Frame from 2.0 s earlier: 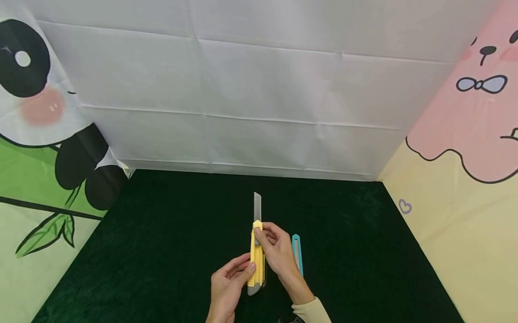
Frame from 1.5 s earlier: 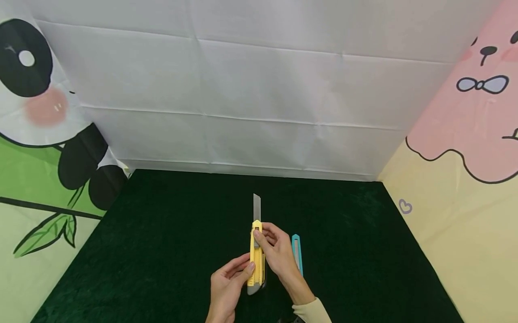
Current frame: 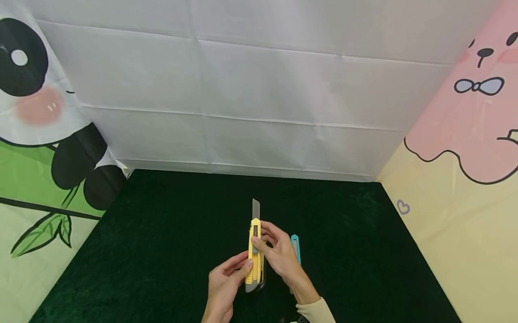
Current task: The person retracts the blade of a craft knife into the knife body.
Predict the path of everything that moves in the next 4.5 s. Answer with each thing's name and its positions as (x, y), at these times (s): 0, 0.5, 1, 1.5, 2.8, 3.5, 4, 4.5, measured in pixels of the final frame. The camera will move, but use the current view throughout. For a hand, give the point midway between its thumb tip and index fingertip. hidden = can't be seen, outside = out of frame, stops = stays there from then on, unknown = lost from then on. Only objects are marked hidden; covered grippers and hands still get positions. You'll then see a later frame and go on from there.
yellow craft knife with gray end: (254, 254) (254, 254) (256, 254) (256, 253) (255, 250) (255, 248) (255, 248) (256, 243)
left hand: (243, 254) (243, 253) (245, 253) (244, 252) (243, 250) (242, 249) (242, 247) (244, 243)

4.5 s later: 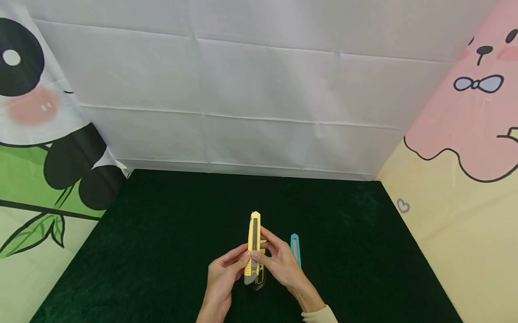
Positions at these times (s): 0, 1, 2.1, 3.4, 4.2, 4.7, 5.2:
yellow craft knife with gray end: (253, 248) (253, 247) (254, 245) (253, 253) (243, 254) (237, 257) (232, 259)
left hand: (241, 247) (242, 246) (242, 244) (240, 250) (231, 252) (225, 253) (220, 255)
right hand: (247, 236) (246, 239) (247, 240) (249, 244) (240, 247) (234, 249) (229, 252)

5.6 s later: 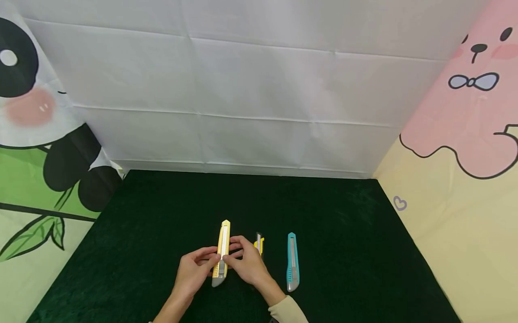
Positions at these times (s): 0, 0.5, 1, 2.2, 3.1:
right hand: (219, 248) (217, 250) (217, 252) (218, 251) (230, 246)

